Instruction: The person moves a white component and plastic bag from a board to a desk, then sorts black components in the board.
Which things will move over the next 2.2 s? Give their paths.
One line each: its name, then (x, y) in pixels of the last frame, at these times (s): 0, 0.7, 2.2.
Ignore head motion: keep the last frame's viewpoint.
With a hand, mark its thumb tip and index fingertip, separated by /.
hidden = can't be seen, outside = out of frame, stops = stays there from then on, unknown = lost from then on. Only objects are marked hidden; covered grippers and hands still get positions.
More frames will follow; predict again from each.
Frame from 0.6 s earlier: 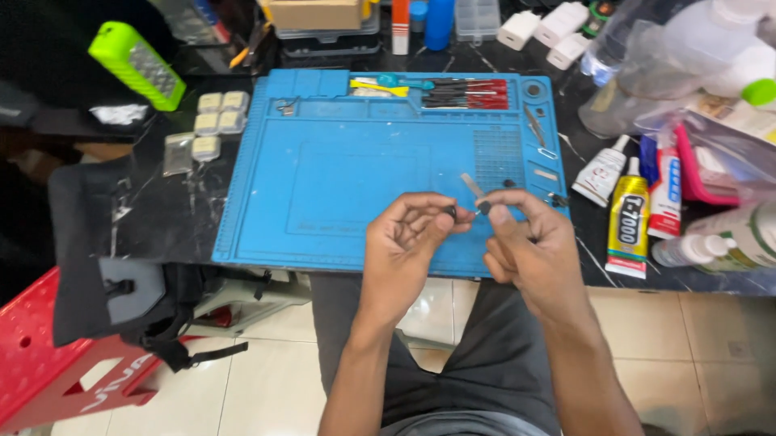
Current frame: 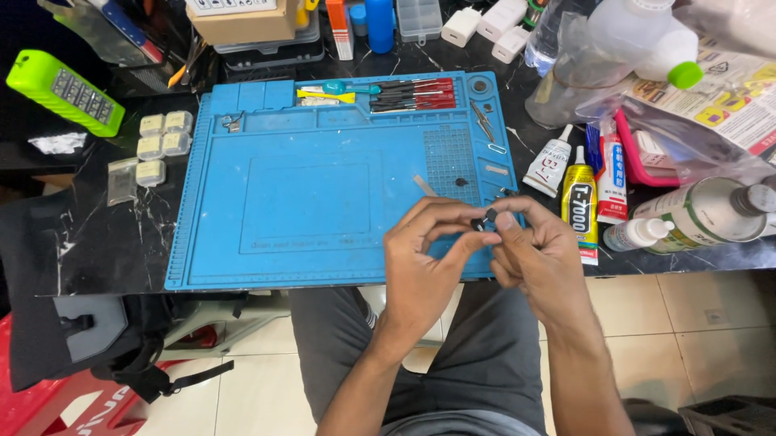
small black component with a white tip: (478, 224) (470, 217) (97, 255)
small round black component: (491, 217) (525, 251) hidden
left hand: (499, 228)/(484, 209) (463, 214)/(467, 204) (107, 251)/(101, 243)
right hand: (503, 215)/(487, 208) (474, 224)/(474, 210) (156, 212)/(166, 237)

